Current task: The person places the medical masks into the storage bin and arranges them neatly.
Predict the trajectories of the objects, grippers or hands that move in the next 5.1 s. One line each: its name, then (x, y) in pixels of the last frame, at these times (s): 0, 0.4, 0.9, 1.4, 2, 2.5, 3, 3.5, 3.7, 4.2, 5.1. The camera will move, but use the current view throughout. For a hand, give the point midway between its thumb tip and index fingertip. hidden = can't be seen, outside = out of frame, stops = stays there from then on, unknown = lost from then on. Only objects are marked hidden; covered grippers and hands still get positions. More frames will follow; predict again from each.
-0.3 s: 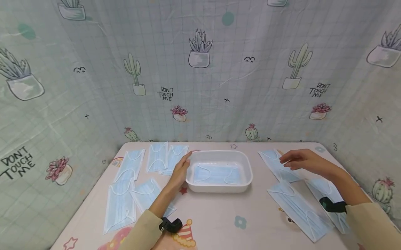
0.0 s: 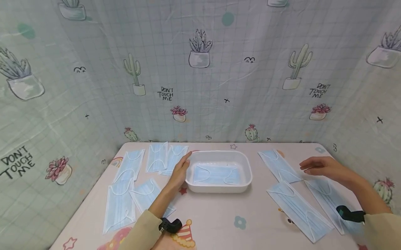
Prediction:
light blue medical mask: (334, 204) (334, 204) (330, 203) (330, 199) (329, 191) (323, 182) (320, 171) (310, 162) (302, 160) (283, 159) (260, 156)
right hand: (303, 169) (321, 177) (328, 181) (330, 178) (324, 173) (320, 173) (319, 163) (309, 154) (303, 152) (284, 150) (257, 147)

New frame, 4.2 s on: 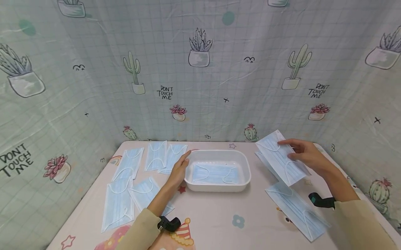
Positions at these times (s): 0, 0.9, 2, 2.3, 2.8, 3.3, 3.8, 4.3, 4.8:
light blue medical mask: (282, 158) (258, 155) (233, 152) (229, 152) (225, 155) (221, 158) (220, 164) (221, 167) (219, 170)
right hand: (283, 149) (256, 146) (231, 144) (227, 145) (222, 148) (219, 150) (217, 157) (215, 162) (214, 166)

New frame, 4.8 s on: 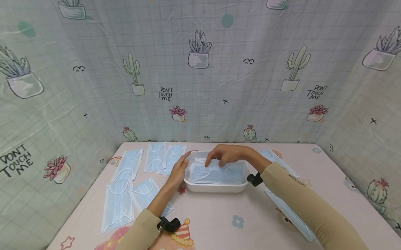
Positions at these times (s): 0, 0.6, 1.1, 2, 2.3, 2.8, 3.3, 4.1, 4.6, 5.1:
right hand: (213, 167) (211, 170) (210, 169) (212, 166) (212, 165) (212, 165) (212, 165) (212, 164) (212, 165) (219, 158)

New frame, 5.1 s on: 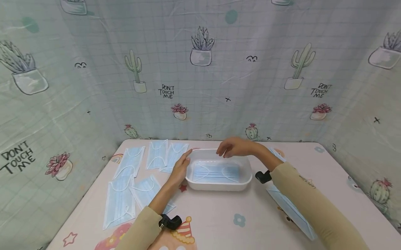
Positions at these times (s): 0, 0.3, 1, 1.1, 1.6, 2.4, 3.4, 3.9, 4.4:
light blue medical mask: (277, 155) (277, 155) (277, 155) (277, 155) (277, 155) (281, 162) (290, 161) (293, 161) (295, 162)
right hand: (221, 156) (236, 154) (276, 151) (280, 151) (288, 157) (290, 166) (293, 164) stops

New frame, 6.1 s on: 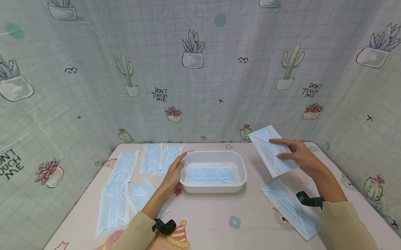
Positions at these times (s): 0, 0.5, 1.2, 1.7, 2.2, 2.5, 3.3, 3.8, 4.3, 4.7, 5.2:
light blue medical mask: (273, 151) (262, 154) (251, 158) (236, 163) (225, 161) (220, 160) (215, 163) (212, 168) (211, 173) stops
right hand: (273, 148) (262, 152) (250, 157) (237, 162) (226, 161) (222, 158) (215, 160) (211, 167) (210, 172) (209, 172) (210, 167)

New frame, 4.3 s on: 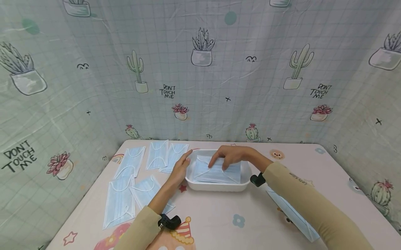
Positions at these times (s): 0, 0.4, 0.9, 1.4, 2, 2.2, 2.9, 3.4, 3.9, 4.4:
right hand: (216, 170) (215, 170) (216, 164) stops

